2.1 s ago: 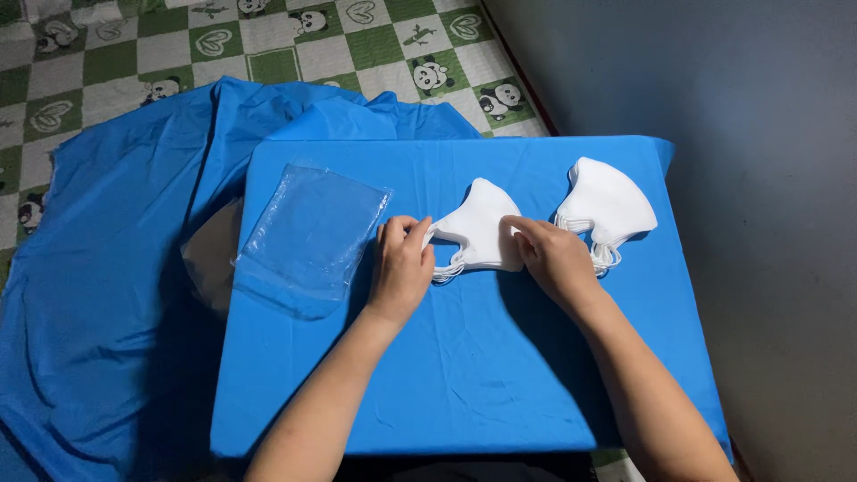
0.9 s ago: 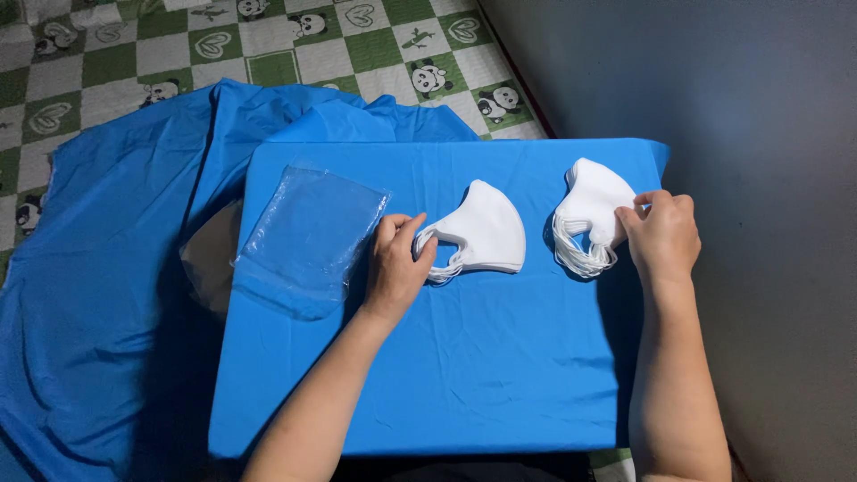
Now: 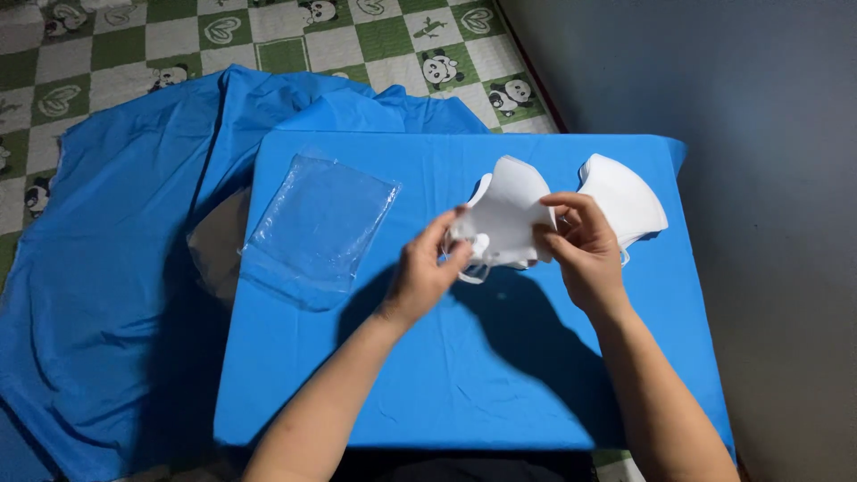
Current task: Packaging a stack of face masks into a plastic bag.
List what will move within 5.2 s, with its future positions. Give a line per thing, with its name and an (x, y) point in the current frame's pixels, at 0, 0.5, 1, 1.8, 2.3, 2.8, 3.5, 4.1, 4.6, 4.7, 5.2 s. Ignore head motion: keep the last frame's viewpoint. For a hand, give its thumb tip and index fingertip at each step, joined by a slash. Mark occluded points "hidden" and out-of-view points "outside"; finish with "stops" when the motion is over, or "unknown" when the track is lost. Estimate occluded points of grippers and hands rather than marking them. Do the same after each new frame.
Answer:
white face mask: (510, 214) (492, 220) (491, 221) (491, 221) (491, 221) hidden hidden hidden hidden hidden hidden
white face mask: (624, 198) (624, 198) (624, 198) (608, 195) (526, 219) (489, 217) (494, 221) stops
left hand: (465, 249)/(459, 210) (438, 232)/(440, 201) (441, 245)/(438, 213) (444, 244)/(436, 213) (479, 262)/(457, 203) (457, 239)/(446, 197) (439, 236)/(441, 207) (448, 240)/(436, 214) (447, 237)/(435, 213) stops
right hand: (539, 228)/(547, 201) (524, 231)/(518, 214) (542, 225)/(536, 204) (631, 214)/(643, 212) (562, 225)/(573, 183) (530, 236)/(525, 208) (532, 244)/(515, 221) (591, 212)/(588, 192) (627, 215)/(648, 210) (626, 216)/(646, 212) (631, 215)/(641, 214)

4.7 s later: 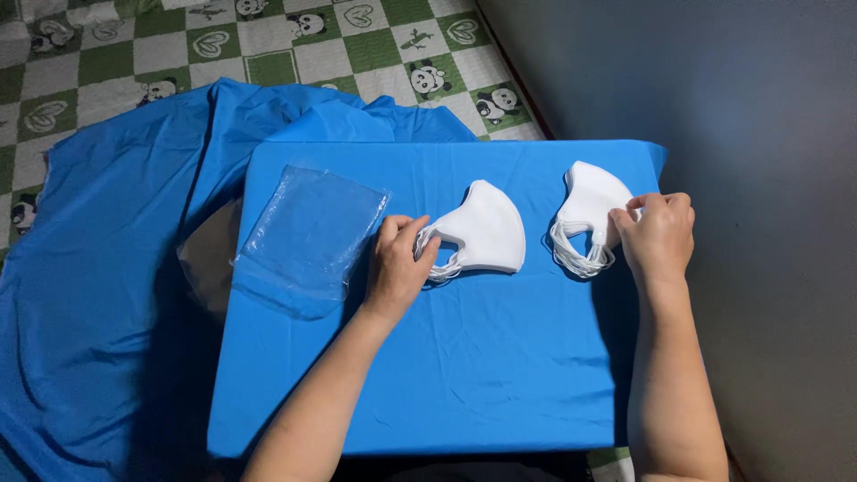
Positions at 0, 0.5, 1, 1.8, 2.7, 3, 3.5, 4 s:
white face mask: (599, 201) (598, 200) (600, 195) (496, 213) (486, 225) stops
white face mask: hidden hidden hidden (601, 201) (601, 201) (601, 201) (593, 196) (540, 210)
left hand: (438, 241)/(427, 217) (435, 238)/(426, 218) (434, 237)/(427, 214) (430, 231)/(422, 196) (432, 248)/(428, 220) (441, 239)/(423, 213) (437, 239)/(422, 213) (470, 263)/(452, 209)
right hand: (615, 217)/(634, 212) (619, 215)/(628, 214) (633, 196)/(634, 191) (533, 235)/(535, 184) (525, 244)/(514, 215) (604, 209)/(615, 193) (608, 215)/(626, 212) (550, 235)/(561, 194)

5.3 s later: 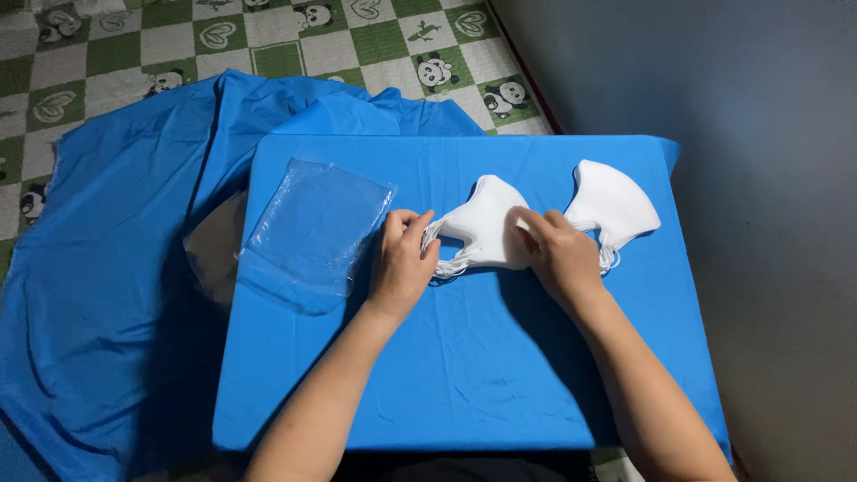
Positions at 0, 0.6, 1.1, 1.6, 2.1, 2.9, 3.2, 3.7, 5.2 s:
white face mask: (615, 202) (615, 202) (603, 200) (563, 209) (505, 213) (491, 224) (490, 225) (493, 225) hidden
white face mask: hidden hidden hidden (610, 201) (610, 201) (610, 201) (610, 201) (610, 201) (506, 222)
left hand: (436, 242)/(431, 214) (442, 234)/(428, 211) (441, 235)/(428, 211) (480, 262)/(459, 205) (440, 235)/(432, 197) (438, 246)/(434, 216) (444, 245)/(431, 216) (441, 237)/(426, 208) (493, 268)/(478, 234)
right hand: (521, 234)/(516, 212) (622, 213)/(641, 204) (620, 214)/(634, 215) (584, 212)/(598, 212) (528, 227)/(529, 216) (523, 237)/(513, 219) (524, 234)/(521, 217) (625, 211)/(642, 203) (551, 239)/(535, 209)

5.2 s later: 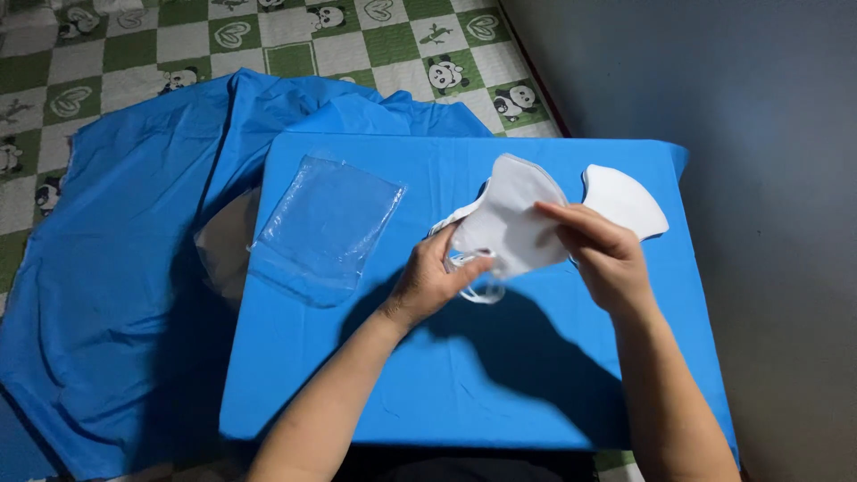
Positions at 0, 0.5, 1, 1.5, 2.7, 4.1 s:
white face mask: (625, 201) (625, 201) (625, 201) (625, 201) (609, 209) (499, 221)
left hand: (500, 265)/(485, 231) (445, 230)/(444, 199) (453, 246)/(444, 211) (454, 234)/(438, 206) (456, 235)/(444, 204) (446, 240)/(443, 210)
right hand: (559, 237)/(543, 207) (537, 225)/(528, 198) (532, 232)/(521, 214) (606, 204)/(610, 185) (639, 202)/(641, 200) (530, 228)/(523, 214)

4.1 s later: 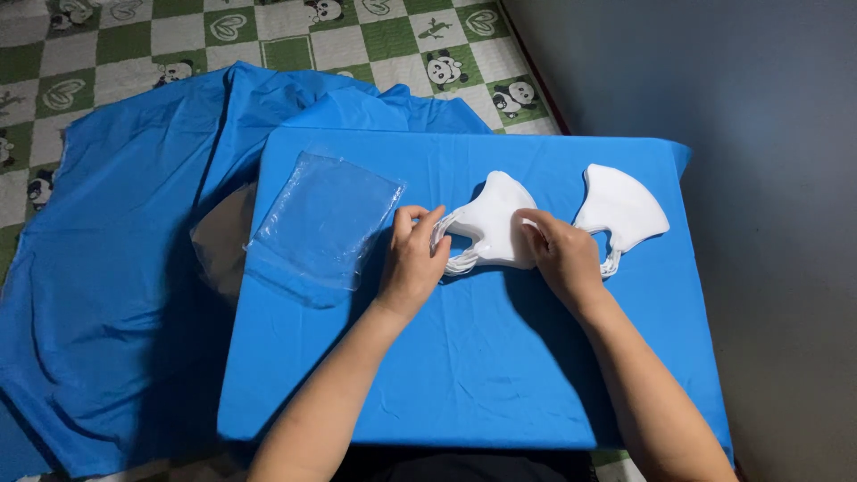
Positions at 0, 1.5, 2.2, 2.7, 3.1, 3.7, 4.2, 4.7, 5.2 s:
white face mask: (623, 205) (610, 202) (540, 215) (519, 216) (502, 216) stops
left hand: (446, 238)/(442, 208) (454, 237)/(439, 209) (489, 283)/(463, 200) (488, 268)/(465, 194) (444, 226)/(441, 195) (455, 238)/(441, 207) stops
right hand: (529, 227)/(523, 213) (628, 215)/(645, 215) (569, 227)/(578, 220) (547, 234)/(555, 215) (530, 220)/(526, 203) (529, 229)/(521, 214) (587, 209)/(588, 189) (627, 218)/(650, 211) (631, 216)/(642, 217)

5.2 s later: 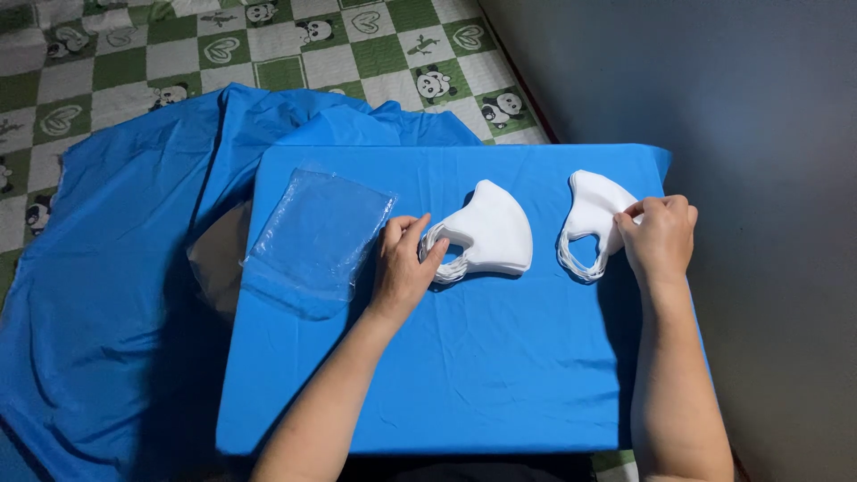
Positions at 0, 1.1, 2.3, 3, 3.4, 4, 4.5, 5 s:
white face mask: (600, 206) (498, 209) (491, 225) (491, 225) (491, 225) (491, 225) hidden hidden
white face mask: hidden (605, 206) (605, 206) (605, 206) (599, 207) (585, 187) (504, 207) (486, 220)
left hand: (447, 242)/(429, 217) (449, 241)/(446, 232) (444, 246)/(429, 217) (445, 241)/(427, 216) (444, 244)/(427, 216) (450, 242)/(432, 209) (459, 251)/(455, 211) (432, 238)/(431, 208)
right hand: (620, 218)/(631, 219) (528, 225)/(531, 212) (557, 223)/(553, 211) (616, 221)/(635, 215) (619, 218)/(630, 219) (605, 207)/(609, 195) (538, 222)/(537, 200) (518, 231)/(510, 216)

